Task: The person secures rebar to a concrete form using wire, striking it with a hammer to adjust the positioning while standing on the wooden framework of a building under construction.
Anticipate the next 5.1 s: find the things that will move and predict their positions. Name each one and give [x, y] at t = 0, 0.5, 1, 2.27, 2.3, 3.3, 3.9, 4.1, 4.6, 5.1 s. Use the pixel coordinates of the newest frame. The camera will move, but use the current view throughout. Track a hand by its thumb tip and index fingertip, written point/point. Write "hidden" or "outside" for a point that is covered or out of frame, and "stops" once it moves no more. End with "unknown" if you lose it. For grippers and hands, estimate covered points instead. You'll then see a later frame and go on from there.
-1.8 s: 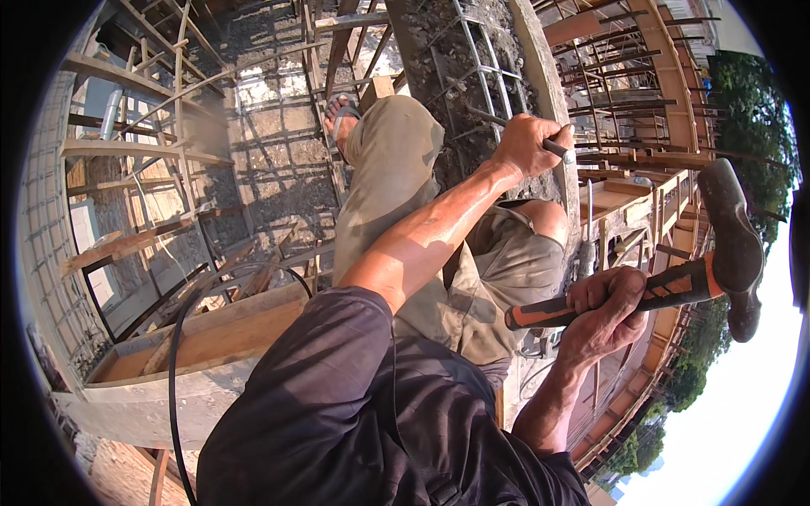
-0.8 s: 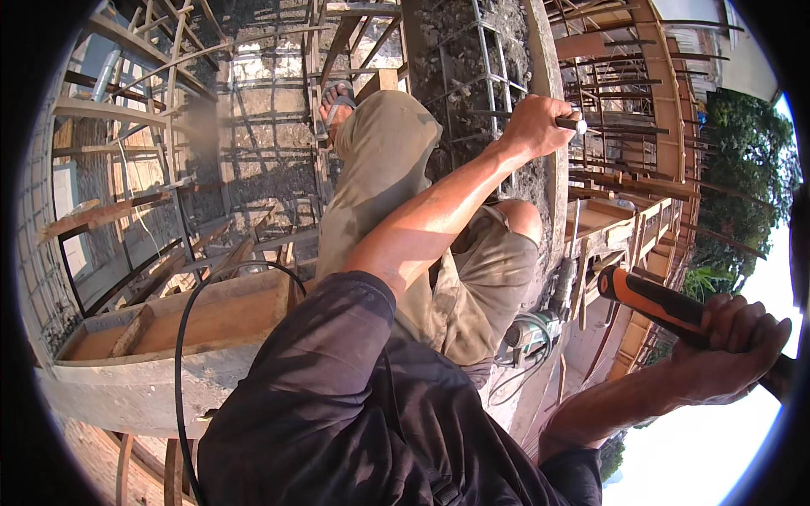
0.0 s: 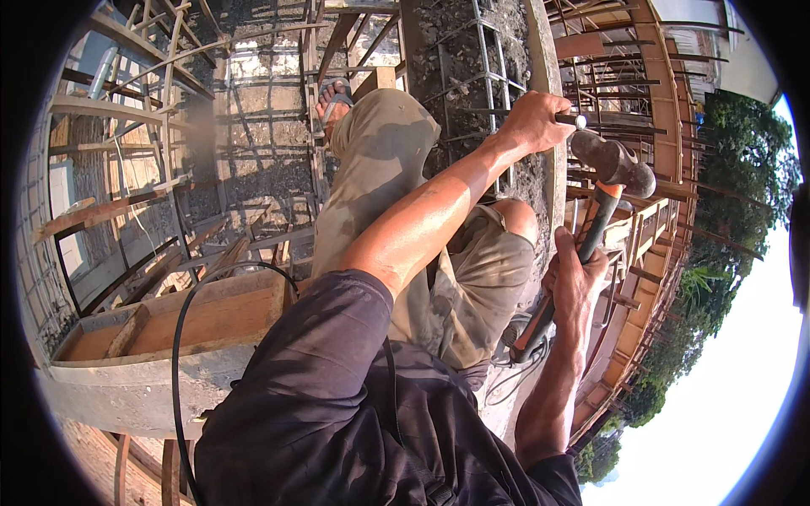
hammer with orange and black handle: [586, 243] [635, 240] [730, 315] [684, 287] [621, 240] [753, 357] [755, 351] [698, 301] [747, 342] [568, 289]
left hand: [573, 130]/[562, 126] [570, 130]/[561, 126] [569, 131]/[559, 128] [557, 125]/[546, 119] [557, 124]/[547, 118] [552, 129]/[544, 119] [550, 131]/[544, 122] [551, 131]/[543, 123] [545, 136]/[540, 125] [573, 136]/[557, 129]
right hand: [561, 231]/[562, 257] [620, 201]/[617, 240] [780, 285]/[747, 323] [680, 235]/[661, 268] [616, 207]/[608, 244] unknown

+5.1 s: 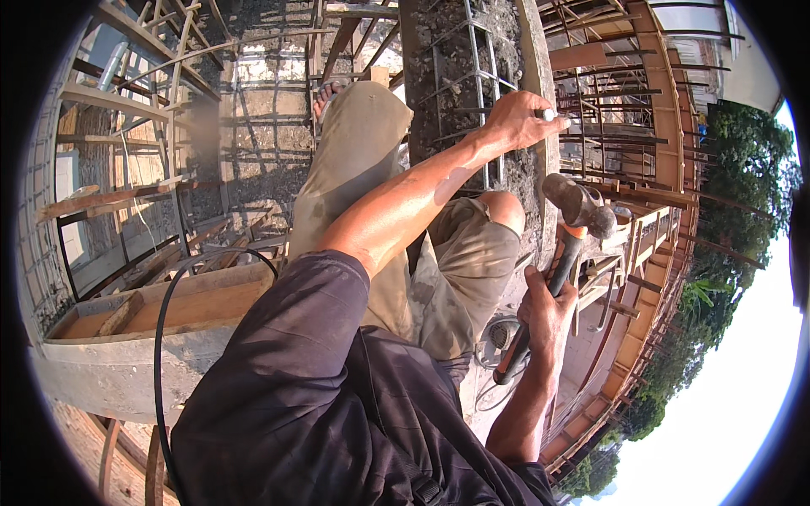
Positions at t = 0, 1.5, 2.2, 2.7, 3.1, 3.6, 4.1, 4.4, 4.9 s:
hammer with orange and black handle: [554, 281] [484, 307] [475, 310] [470, 310] [470, 305] stops
steel chisel: [524, 116] [499, 145] [525, 96] [497, 121] [472, 81] [470, 109] [499, 79] [506, 89] [496, 99]
left hand: [560, 128]/[544, 122] [539, 143]/[517, 154] [559, 88]/[537, 109] [542, 110]/[510, 133] [501, 66]/[475, 102] [509, 75]/[479, 104] [535, 60]/[498, 86] [534, 78]/[502, 106] [537, 82]/[505, 104]
right hand: [532, 269]/[531, 292] [463, 306]/[463, 324] [460, 306]/[457, 325] [456, 305]/[451, 320] stops

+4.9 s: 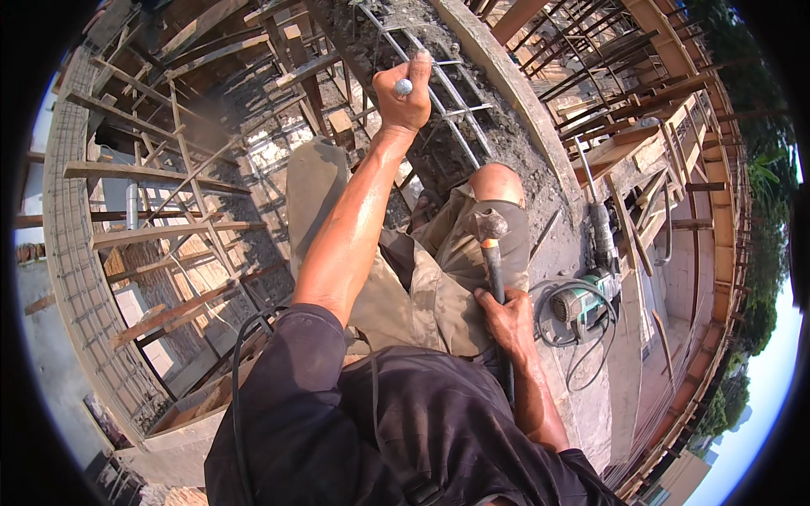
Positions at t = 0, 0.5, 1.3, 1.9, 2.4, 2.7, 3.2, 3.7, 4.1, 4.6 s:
hammer with orange and black handle: [497, 287] [496, 285] [642, 254] [745, 189] [706, 202] [518, 170] [680, 170] [748, 186] [551, 215] [585, 274]
steel chisel: [404, 90] [360, 77] [474, 77] [469, 70] [467, 72] [462, 74] [462, 76] [457, 79] [454, 92] [470, 93]
left hand: [424, 51]/[419, 88] [371, 43]/[380, 85] [514, 49]/[496, 71] [504, 58]/[498, 59] [497, 65]/[492, 63] [493, 72]/[490, 68] [485, 72]/[483, 70] [480, 80]/[472, 75] [493, 89]/[474, 98] [498, 86]/[485, 99]
right hand: [482, 291]/[490, 312] [479, 291]/[488, 312] [621, 225]/[604, 263] unknown

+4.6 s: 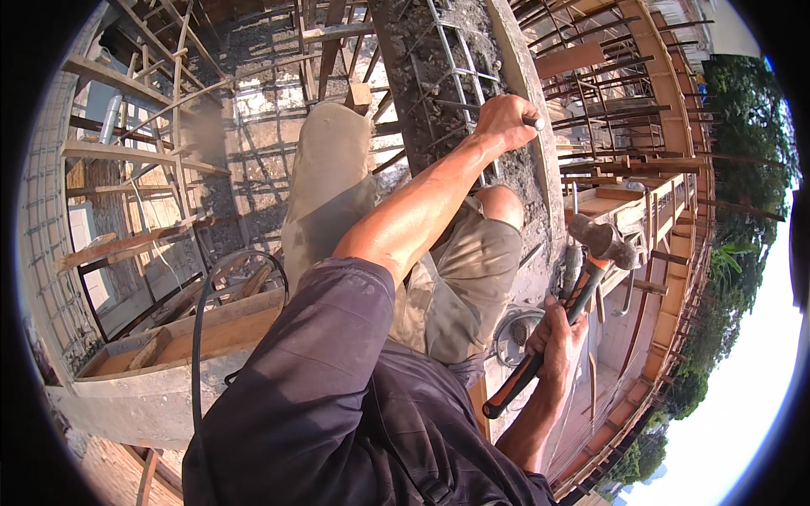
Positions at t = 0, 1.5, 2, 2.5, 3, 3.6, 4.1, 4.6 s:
hammer with orange and black handle: [570, 310] [560, 180] [552, 154] [701, 148] [735, 193] [727, 239] [597, 177] [530, 188]
steel chisel: [509, 116] [506, 82] [509, 59] [500, 68] [492, 68] [490, 68] [491, 68] [483, 72]
left hand: [537, 120]/[520, 127] [538, 87]/[535, 84] [529, 86]/[540, 68] [520, 89]/[529, 75] [516, 89]/[520, 74] [511, 89]/[510, 73] [509, 93]/[506, 80] [496, 92]/[502, 84]
right hand: [552, 297]/[555, 319] [533, 159]/[547, 187] [529, 129]/[546, 153] [685, 111]/[675, 140] [746, 135]/[735, 166] [754, 159]/[740, 190] [572, 157]/[572, 184] [509, 166]/[516, 180]

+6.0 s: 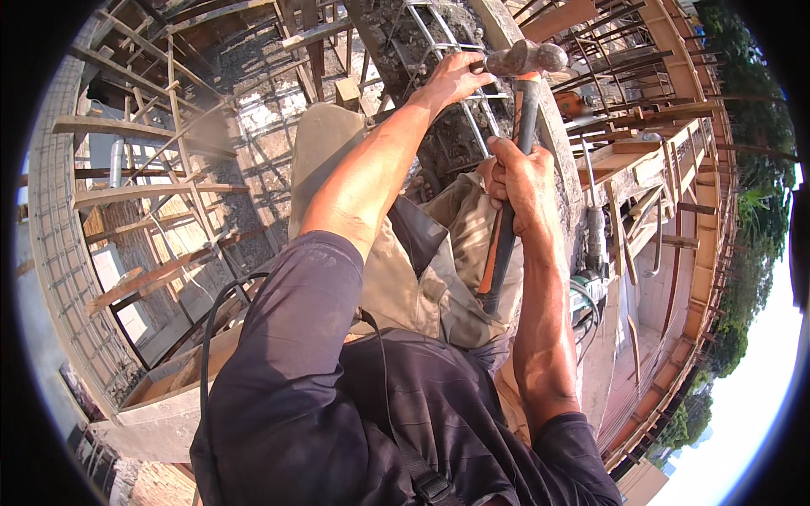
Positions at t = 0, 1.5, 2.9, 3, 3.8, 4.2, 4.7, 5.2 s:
hammer with orange and black handle: [519, 158] [676, 218] [532, 160] [532, 159] hidden [545, 169] [527, 147] hidden
steel chisel: [464, 71] [490, 73] [475, 63] stops
left hand: [495, 75]/[479, 76] [520, 69]/[514, 68] [512, 61]/[508, 54] [512, 63]/[508, 52] [506, 61]/[499, 49] [507, 63]/[494, 61] [506, 67]/[495, 59] [504, 74]/[497, 55]
right hand: [494, 143]/[507, 163] [650, 173]/[643, 233] [507, 158]/[525, 181] [510, 164]/[530, 187] unknown

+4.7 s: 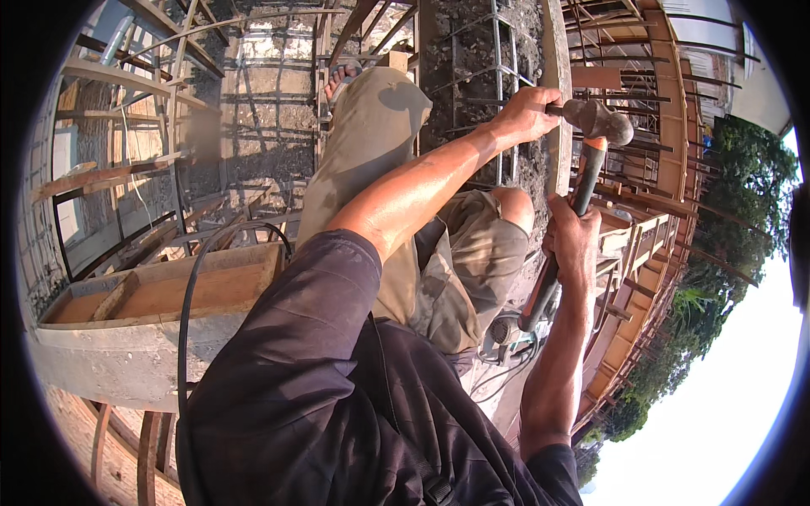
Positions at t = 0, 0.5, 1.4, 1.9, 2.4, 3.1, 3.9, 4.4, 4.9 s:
hammer with orange and black handle: [577, 209] [754, 281] [573, 230] [597, 220] [754, 321] [737, 293] [666, 256] [534, 309] [482, 320]
steel chisel: [532, 108] [534, 106] [528, 107] [530, 110] [529, 109] [527, 110] [525, 111] [548, 104] [531, 104]
left hand: [561, 122]/[555, 110] [556, 126]/[556, 106] [549, 122]/[546, 116] [547, 124]/[545, 118] [548, 128]/[545, 117] [547, 135]/[546, 118] [542, 131]/[541, 122] [582, 112]/[567, 106] [564, 113]/[549, 106]
right hand: [592, 194]/[589, 222] [779, 244]/[752, 266] [549, 226]/[558, 245] [574, 194]/[578, 224] [780, 291]/[762, 300] [781, 278]/[754, 307] [667, 202]/[651, 234] [518, 298]/[518, 317] [468, 312]/[462, 326]

